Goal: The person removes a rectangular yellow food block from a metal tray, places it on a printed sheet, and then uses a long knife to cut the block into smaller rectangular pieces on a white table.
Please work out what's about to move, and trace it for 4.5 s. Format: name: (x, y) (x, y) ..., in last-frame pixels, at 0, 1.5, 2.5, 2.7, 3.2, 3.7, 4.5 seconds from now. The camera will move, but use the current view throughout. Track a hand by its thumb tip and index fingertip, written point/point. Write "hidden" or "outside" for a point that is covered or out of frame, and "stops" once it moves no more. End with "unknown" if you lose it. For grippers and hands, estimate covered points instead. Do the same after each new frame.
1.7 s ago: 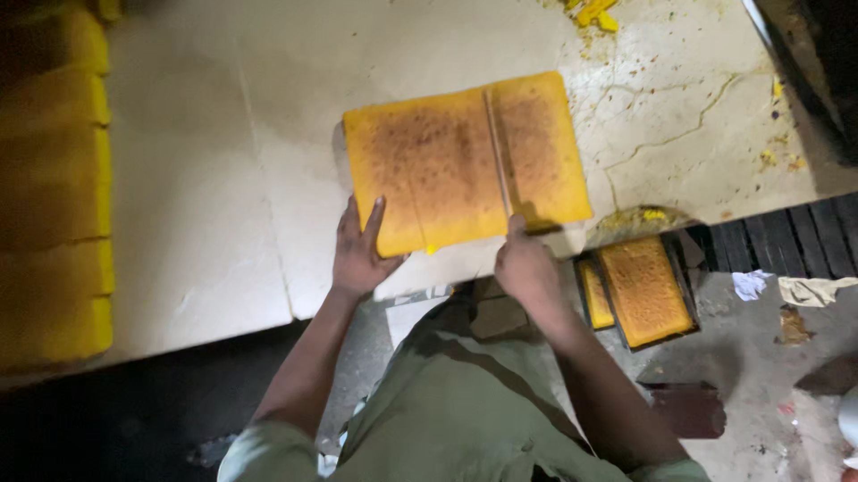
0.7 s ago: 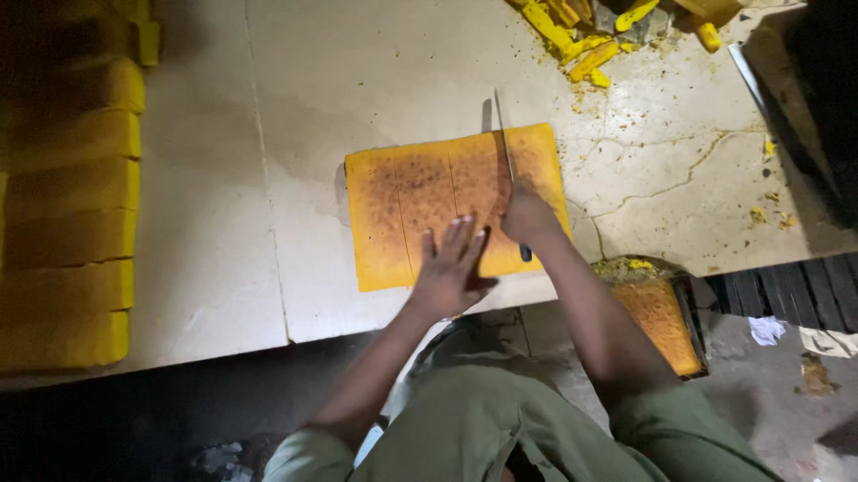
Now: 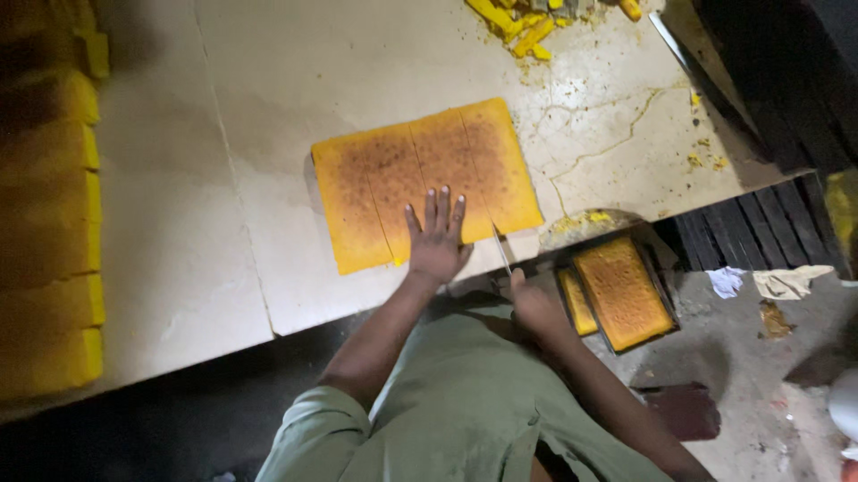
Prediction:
long knife: (504, 254) (491, 248) (482, 85) (507, 94) (593, 126) (488, 171) (437, 176)
rectangular yellow cake strip: hidden (529, 101) (462, 120) (451, 123) (537, 142) (400, 213) (375, 232)
left hand: (472, 246)/(460, 194) (489, 262)/(500, 229) (343, 138)/(356, 116) (432, 98)/(440, 84) (513, 96)/(511, 63) (388, 235)/(350, 202) (433, 214)/(419, 177)
right hand: (517, 286)/(521, 274) (514, 245)/(505, 234) (477, 102)/(487, 107) (533, 124)/(542, 129) (557, 200)/(561, 191) (488, 214)/(487, 211) (461, 251)/(466, 229)

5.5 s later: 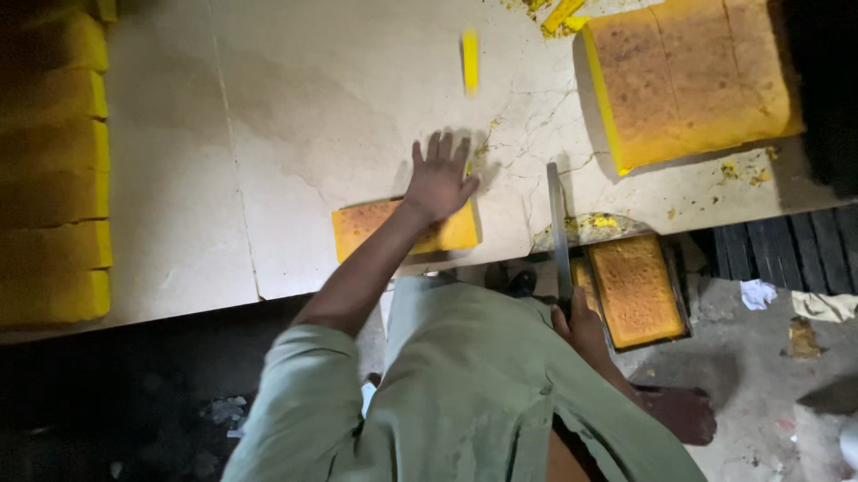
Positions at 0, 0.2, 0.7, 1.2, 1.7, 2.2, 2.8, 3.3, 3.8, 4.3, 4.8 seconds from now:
long knife: (559, 241) (553, 232) (459, 186) (399, 111) (413, 132) (435, 175) (455, 223) (468, 211) (471, 263) outside (531, 155)
rectangular yellow cake strip: (406, 228) (408, 228) (405, 184) (396, 163) (396, 163) (396, 163) (396, 163) (396, 163) (339, 66) (333, 56) (415, 183)
short yellow cake trimming: (471, 62) (468, 30) outside outside outside outside outside outside outside outside hidden
long ragged cake trimming: hidden hidden hidden hidden hidden (433, 154) (433, 154) (448, 146) (467, 169) hidden hidden
left hand: (483, 206)/(484, 173) (474, 242)/(489, 210) (418, 144)/(402, 108) (409, 144)/(394, 112) (410, 141)/(395, 104) (428, 199)/(416, 163) (431, 191)/(420, 157) (446, 193)/(436, 157) (339, 147)/(339, 120) (378, 94)/(341, 25) (444, 217)/(445, 154)
right hand: (550, 307)/(567, 290) (556, 300)/(570, 282) (472, 235)/(479, 232) (418, 180)/(425, 162) (433, 215)/(439, 190) (442, 231)/(448, 210) (473, 269)/(471, 248) (475, 286)/(485, 250) (519, 287)/(517, 263) (596, 96)/(601, 102) (537, 220)/(542, 200)

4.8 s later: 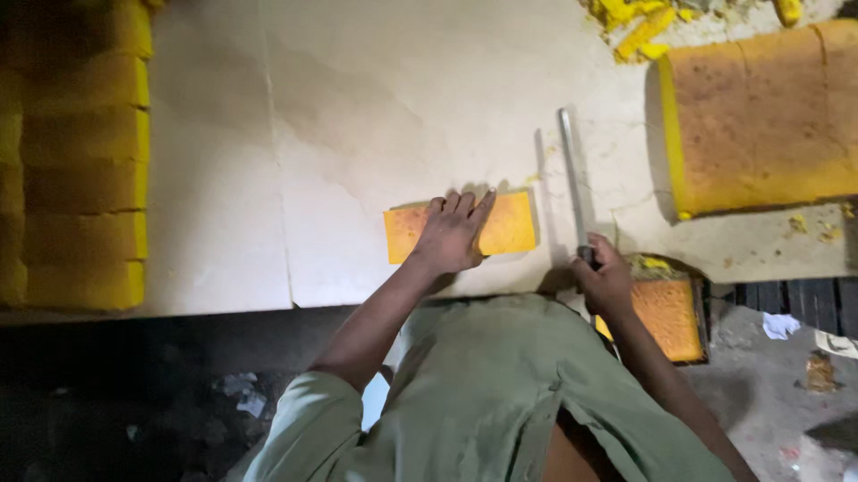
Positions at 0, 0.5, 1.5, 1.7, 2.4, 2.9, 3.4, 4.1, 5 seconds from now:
long knife: (575, 187) (531, 255) (526, 201) (518, 194) (525, 244) (513, 188) (521, 203) (510, 192) (521, 278)
rectangular yellow cake strip: (460, 228) (462, 262) (441, 270) stops
left hand: (479, 250)/(487, 186) (484, 269)/(486, 209) (516, 238)/(508, 197) (515, 240)/(506, 202) (515, 238)/(506, 200) (513, 238)/(504, 199) (510, 236)/(500, 197) (506, 236)/(495, 197) (502, 239)/(490, 203)
right hand: (575, 258)/(582, 236) (542, 331)/(550, 303) (528, 294)/(542, 260) (516, 296)/(536, 263) (512, 333)/(536, 289) (515, 291)/(536, 253) (519, 297)/(536, 260) (511, 285)/(530, 250) (517, 360)/(530, 318)

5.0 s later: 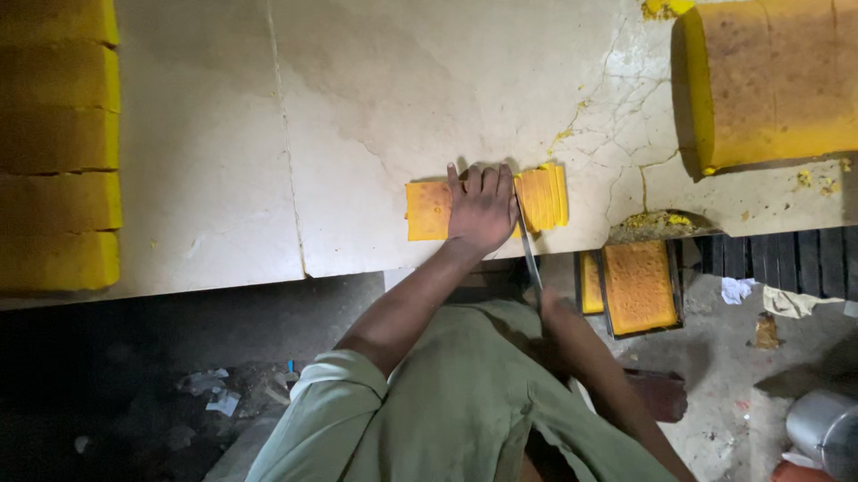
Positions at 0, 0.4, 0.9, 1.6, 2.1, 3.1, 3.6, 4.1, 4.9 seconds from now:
long knife: (527, 244) (512, 161) (513, 162) (503, 159) (509, 179) (516, 257) (504, 198) (496, 177) (495, 207)
left hand: (514, 202)/(502, 165) (513, 202)/(504, 163) (509, 199)/(498, 157) (504, 201)/(494, 161) (504, 203)/(493, 163) (500, 207)/(488, 171) (497, 211)/(486, 172) (493, 209)/(482, 170) (488, 214)/(477, 176)
right hand: (524, 324)/(536, 283) (513, 261)/(536, 217) (517, 256)/(533, 215) (502, 258)/(523, 215) (503, 274)/(521, 236) (514, 329)/(527, 284) (501, 290)/(522, 242) (498, 267)/(511, 233) (499, 297)/(514, 252)

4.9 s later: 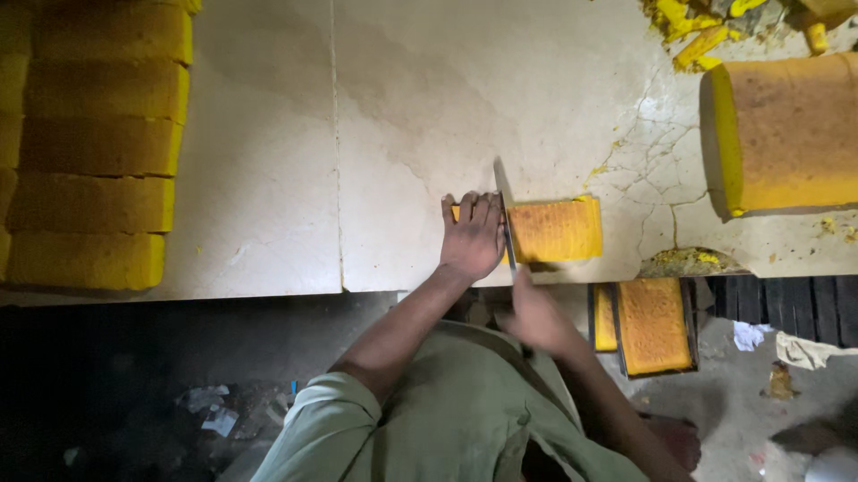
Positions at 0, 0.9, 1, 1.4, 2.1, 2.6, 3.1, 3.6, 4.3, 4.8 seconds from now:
long knife: (507, 225) (512, 276) (505, 265) (499, 215) (493, 213) (491, 206) (489, 237) (498, 289) (490, 283) (494, 282)
left hand: (500, 231)/(492, 195) (499, 230)/(493, 196) (499, 231)/(491, 197) (495, 235)/(487, 197) (488, 234)/(483, 198) (486, 234)/(482, 197) (484, 236)/(476, 199) (483, 238)/(474, 199) (481, 239)/(473, 201) (476, 242)/(471, 205)
right hand: (508, 312)/(524, 269) (512, 346)/(527, 307) (509, 330)/(525, 293) (493, 303)/(513, 254) (490, 312)/(507, 262) (490, 293)/(512, 242) (484, 323)/(504, 283) (481, 361)/(504, 316) (484, 353)/(498, 304) (485, 362)/(506, 302)

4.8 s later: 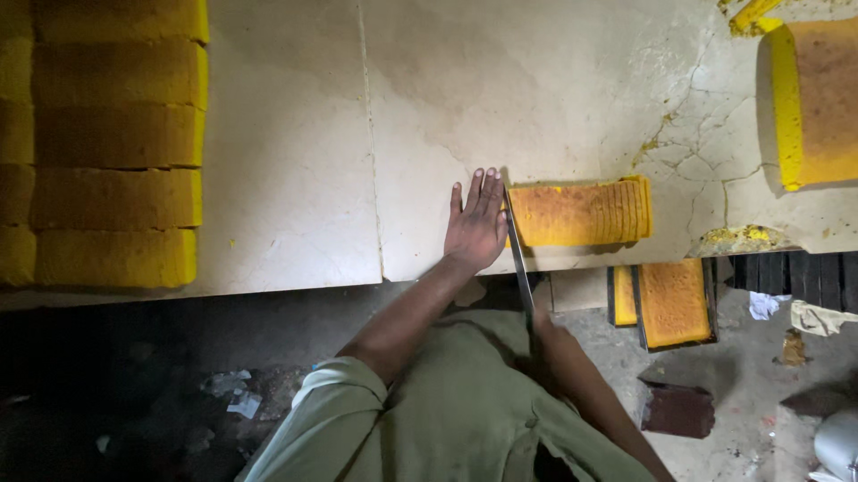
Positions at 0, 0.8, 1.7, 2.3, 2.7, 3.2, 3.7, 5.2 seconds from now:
long knife: (519, 257) (501, 204) (500, 242) (582, 195) (589, 172) (600, 147) outside (675, 189)
rectangular yellow cake strip: (571, 213) (571, 213) (571, 213) (571, 213) (571, 213) (572, 194) outside outside
small yellow cake end piece: hidden hidden hidden (470, 207) (645, 91) outside stops
left hand: (502, 217)/(497, 178) (491, 216)/(485, 180) (491, 217)/(485, 180) (462, 214)/(449, 179) (537, 143)/(529, 99) (520, 239)/(499, 192) (368, 33)/outside (621, 204)/(638, 170)
right hand: (509, 336)/(530, 277) (493, 276)/(510, 254) (494, 309)/(505, 284) (588, 270)/(599, 257) (619, 241)/(623, 216) (620, 211)/(622, 195) (492, 3)/(486, 7) (654, 251)/(660, 253)

